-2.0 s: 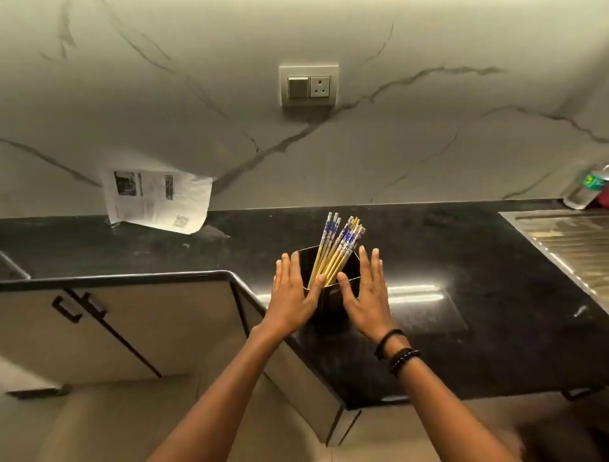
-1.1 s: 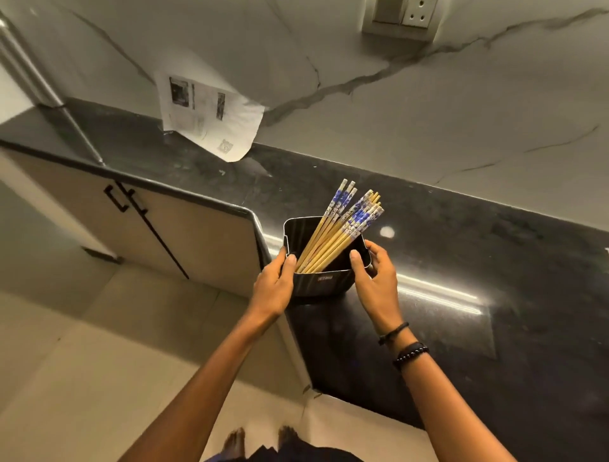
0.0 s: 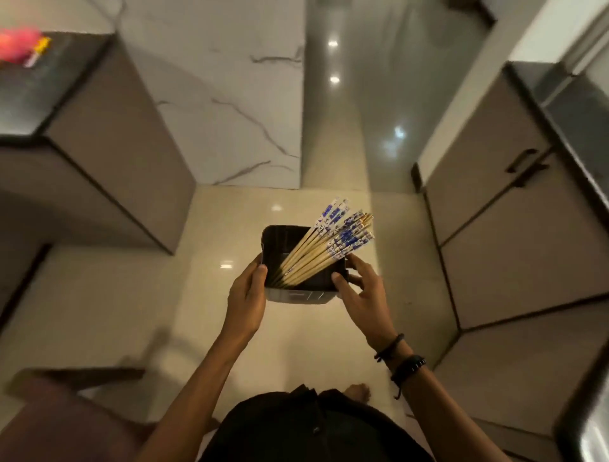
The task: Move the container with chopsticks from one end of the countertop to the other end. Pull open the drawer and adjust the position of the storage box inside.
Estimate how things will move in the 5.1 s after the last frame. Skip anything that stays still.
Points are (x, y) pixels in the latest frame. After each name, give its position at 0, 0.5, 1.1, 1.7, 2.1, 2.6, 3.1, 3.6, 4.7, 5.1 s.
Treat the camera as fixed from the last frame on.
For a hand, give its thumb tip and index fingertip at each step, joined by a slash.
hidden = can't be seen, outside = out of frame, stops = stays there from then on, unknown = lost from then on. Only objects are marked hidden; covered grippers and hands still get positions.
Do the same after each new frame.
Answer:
black chopstick container: (303, 266) (135, 283) outside outside outside outside outside outside outside outside
left hand: (263, 264)/(273, 252) (65, 302)/(82, 286) outside outside outside outside outside outside outside outside
right hand: (338, 275)/(344, 253) (153, 273)/(155, 255) (5, 216)/outside outside outside outside outside outside outside outside

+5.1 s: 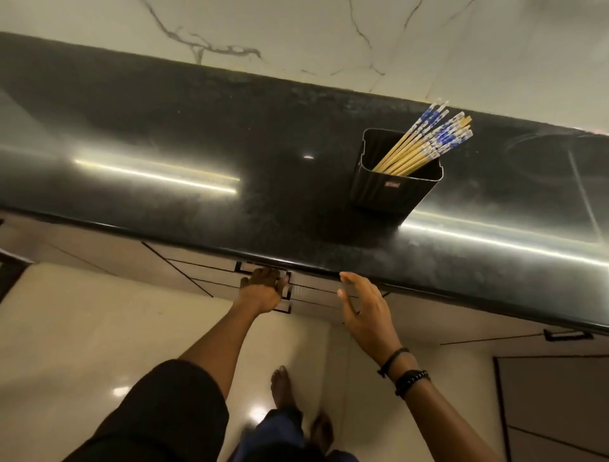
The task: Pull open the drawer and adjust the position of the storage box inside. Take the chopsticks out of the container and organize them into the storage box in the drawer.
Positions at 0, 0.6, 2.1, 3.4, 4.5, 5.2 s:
white-lined drawer with black handle: (257, 270) (252, 316) (265, 328) stops
left hand: (282, 281)/(278, 275) (270, 355)/(261, 367) (244, 328)/(239, 299) (255, 279)/(256, 255) (305, 250)/(286, 243) (305, 248)/(287, 247)
right hand: (341, 294)/(342, 274) (330, 328)/(327, 316) (292, 358)/(306, 323) (327, 276)/(353, 254) (410, 139)/(410, 144) (412, 139)/(421, 134)

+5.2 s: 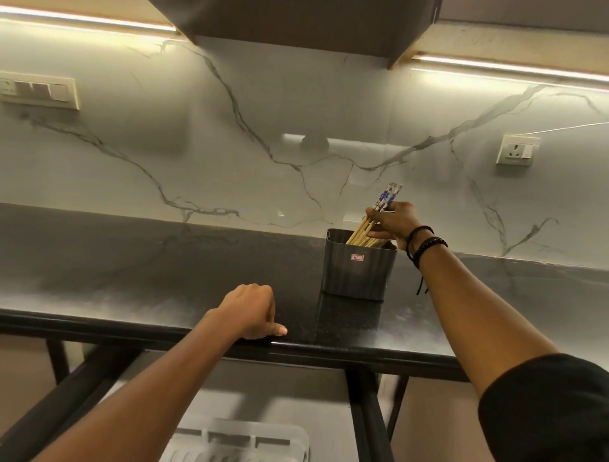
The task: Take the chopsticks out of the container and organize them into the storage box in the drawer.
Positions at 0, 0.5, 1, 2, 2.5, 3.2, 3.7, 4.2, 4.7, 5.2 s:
bunch of blue-patterned wooden chopsticks: (373, 215) (390, 218) (308, 301) (248, 331) (239, 336) (234, 342) (234, 343) (232, 346) (232, 342) (221, 342)
left hand: (287, 328)/(266, 327) (287, 329)/(267, 343) (264, 333)/(271, 325) (212, 324)/(229, 324) (207, 324)/(223, 322) (206, 325)/(224, 323) (204, 325)/(223, 323) (204, 327)/(221, 327) (213, 327)/(231, 318) (209, 328)/(223, 322)
right hand: (366, 212)/(371, 213) (405, 211)/(404, 213) (337, 294)/(332, 291) (348, 319)/(320, 320) (333, 332)/(304, 324) (320, 354)/(312, 337) (332, 341)/(308, 335) (325, 345)/(309, 337) (316, 360)/(309, 346) (300, 370)/(293, 354)

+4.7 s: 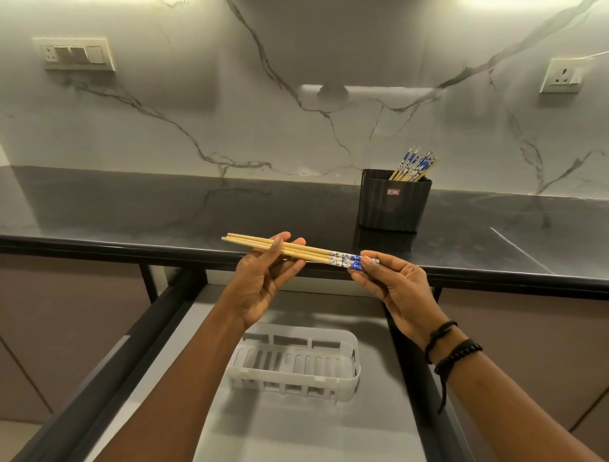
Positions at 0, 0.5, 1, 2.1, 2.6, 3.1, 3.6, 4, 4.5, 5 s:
bunch of blue-patterned wooden chopsticks: (299, 251) (292, 250) (291, 254) (293, 265) (297, 328) (288, 353) (293, 356) stops
left hand: (281, 241)/(292, 237) (279, 241)/(287, 238) (279, 245)/(285, 242) (283, 258)/(290, 258) (257, 289)/(253, 290) (243, 321)/(236, 317) (273, 291)/(267, 295) (329, 256)/(314, 243) (325, 270)/(317, 259) (325, 272)/(319, 255)
right hand: (368, 263)/(360, 255) (356, 269)/(348, 260) (362, 262)/(347, 258) (351, 279)/(345, 269) (351, 318)/(344, 314) (328, 346)/(326, 341) (324, 323)/(324, 316) (365, 234)/(366, 227) (412, 174)/(436, 171) (408, 164)/(425, 159)

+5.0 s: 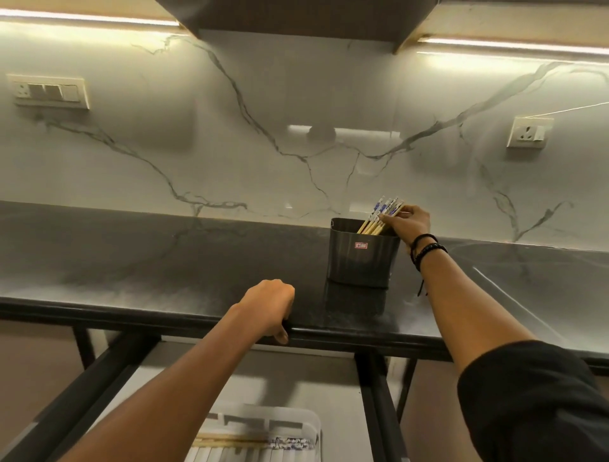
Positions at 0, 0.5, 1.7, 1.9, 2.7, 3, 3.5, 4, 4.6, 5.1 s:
bunch of blue-patterned wooden chopsticks: (383, 219) (387, 217) (372, 268) (337, 286) (270, 329) (272, 328) (296, 363) (266, 334) (222, 337) (271, 388)
left hand: (285, 340)/(277, 320) (287, 337)/(279, 318) (279, 318)/(283, 309) (266, 316)/(280, 316) (233, 317)/(244, 311) (202, 305)/(212, 302) (304, 347)/(294, 357) (259, 321)/(267, 329) (214, 298)/(230, 308) (303, 350)/(301, 381)
right hand: (379, 217)/(397, 211) (379, 205)/(391, 208) (408, 267)/(407, 269) (378, 292)/(373, 288) (326, 331)/(318, 328) (349, 323)/(341, 324) (335, 322)/(331, 321) (351, 317)/(339, 311) (281, 375)/(277, 360) (297, 341)/(293, 320)

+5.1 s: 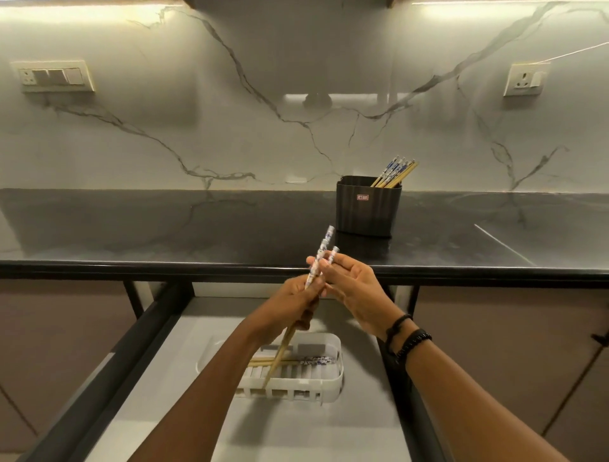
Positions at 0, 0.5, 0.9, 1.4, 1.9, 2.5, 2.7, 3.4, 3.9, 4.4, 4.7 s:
bunch of blue-patterned wooden chopsticks: (301, 305) (335, 270) (305, 265) (287, 262) (279, 263) (268, 264) (274, 265) (285, 265) (283, 261) (278, 266) (280, 268)
left hand: (324, 277)/(324, 300) (335, 284)/(318, 281) (308, 259)/(323, 258) (287, 255)/(296, 252) (285, 257)/(293, 254) (284, 257)/(291, 255) (287, 259)/(293, 257) (246, 254)/(255, 252) stops
right hand: (319, 264)/(313, 254) (347, 246)/(344, 244) (350, 248)/(340, 244) (370, 237)/(335, 236) (345, 247)/(327, 243) (335, 255)/(327, 244) (331, 265)/(326, 253) (346, 266)/(335, 260) (354, 252)/(334, 247) (343, 259)/(332, 256) (336, 271)/(332, 262)

